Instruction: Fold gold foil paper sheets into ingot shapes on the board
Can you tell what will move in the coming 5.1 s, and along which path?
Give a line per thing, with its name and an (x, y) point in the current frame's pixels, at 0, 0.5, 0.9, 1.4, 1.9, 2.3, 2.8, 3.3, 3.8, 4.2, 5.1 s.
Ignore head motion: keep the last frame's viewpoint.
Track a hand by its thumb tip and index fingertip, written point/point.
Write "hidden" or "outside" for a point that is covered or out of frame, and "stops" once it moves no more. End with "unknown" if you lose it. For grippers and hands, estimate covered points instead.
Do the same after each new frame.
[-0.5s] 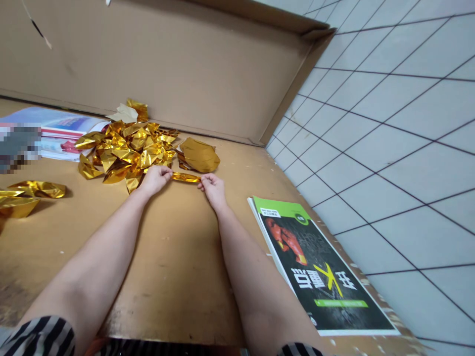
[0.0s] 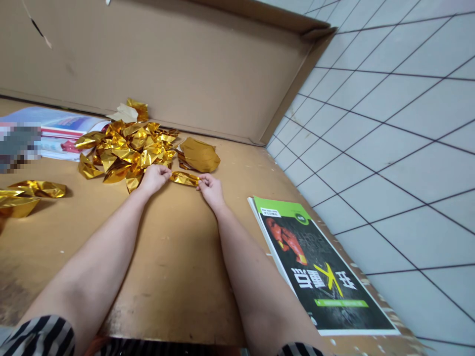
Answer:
gold foil paper ingot: (185, 179) (185, 179) (185, 179) (185, 180) (184, 180) (185, 180) (179, 159) (142, 134) hidden hidden hidden
gold foil sheet with pale backing: (200, 154) (200, 154) (200, 154) (200, 154) (200, 154) (200, 154) (200, 154) (200, 154) (199, 150) (195, 147) (196, 180)
left hand: (172, 175)/(171, 177) (172, 175)/(172, 178) (171, 175)/(172, 178) (171, 174)/(172, 178) (171, 174)/(172, 178) (173, 175)/(172, 178) (165, 158)/(165, 160) (150, 149)/(141, 133) (176, 176)/(181, 172) (178, 171)/(177, 161) (185, 169)/(185, 170)
right hand: (196, 181)/(196, 180) (196, 184)/(193, 180) (195, 182)/(193, 179) (194, 181)/(192, 181) (194, 180)/(189, 179) (194, 179)/(191, 179) (204, 165)/(199, 174) (196, 172)/(197, 176) (193, 170)/(192, 165) (208, 156)/(204, 159) (206, 178)/(207, 178)

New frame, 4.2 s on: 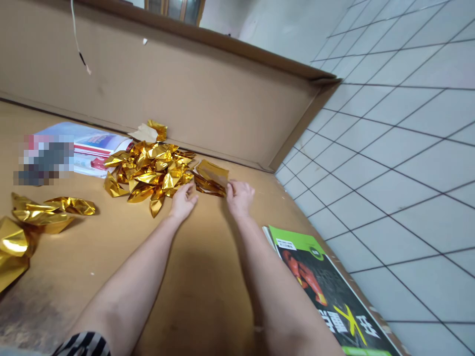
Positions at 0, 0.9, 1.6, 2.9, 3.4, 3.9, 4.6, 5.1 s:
gold foil sheet with pale backing: (213, 173) (219, 212) (215, 217) (198, 225) stops
left hand: (196, 196)/(195, 185) (211, 201)/(207, 199) (200, 197)/(196, 195) (194, 216)/(195, 205) (187, 219)/(195, 212) (202, 246)/(205, 233) (198, 252)/(203, 231) (199, 249)/(193, 224)
right hand: (226, 185)/(221, 185) (232, 213)/(229, 210) (231, 220)/(230, 215) (215, 229)/(218, 235) (212, 234)/(211, 237) (212, 232)/(210, 236) (183, 247)/(182, 222) (190, 236)/(194, 221)

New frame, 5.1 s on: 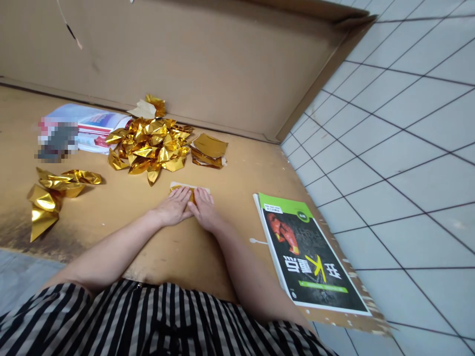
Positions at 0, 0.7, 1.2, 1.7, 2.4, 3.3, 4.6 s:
left hand: (193, 210)/(191, 192) (190, 207)/(182, 186) (197, 219)/(193, 197) (187, 201)/(191, 195) (182, 198)/(189, 194) (196, 220)/(201, 211) (173, 197)/(179, 186)
right hand: (185, 200)/(192, 189) (189, 201)/(193, 190) (191, 202)/(192, 190) (194, 196)/(194, 190) (197, 201)/(200, 188) (195, 198)/(192, 184) (198, 201)/(193, 188)

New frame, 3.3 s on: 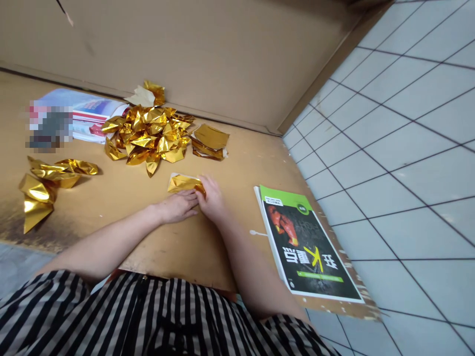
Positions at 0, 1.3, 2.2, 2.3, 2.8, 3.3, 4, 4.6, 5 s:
left hand: (196, 212)/(201, 203) (173, 189)/(179, 177) (188, 215)/(193, 199) (183, 212)/(186, 200) (187, 199)/(181, 197) (189, 210)/(194, 198) (184, 199)/(186, 197) (186, 198)/(188, 199) (176, 187)/(182, 175)
right hand: (196, 190)/(193, 176) (199, 193)/(194, 179) (204, 194)/(196, 180) (205, 194)/(196, 179) (204, 194)/(197, 180) (191, 191)/(190, 179) (206, 197)/(203, 180) (203, 191)/(202, 180) (206, 192)/(203, 180)

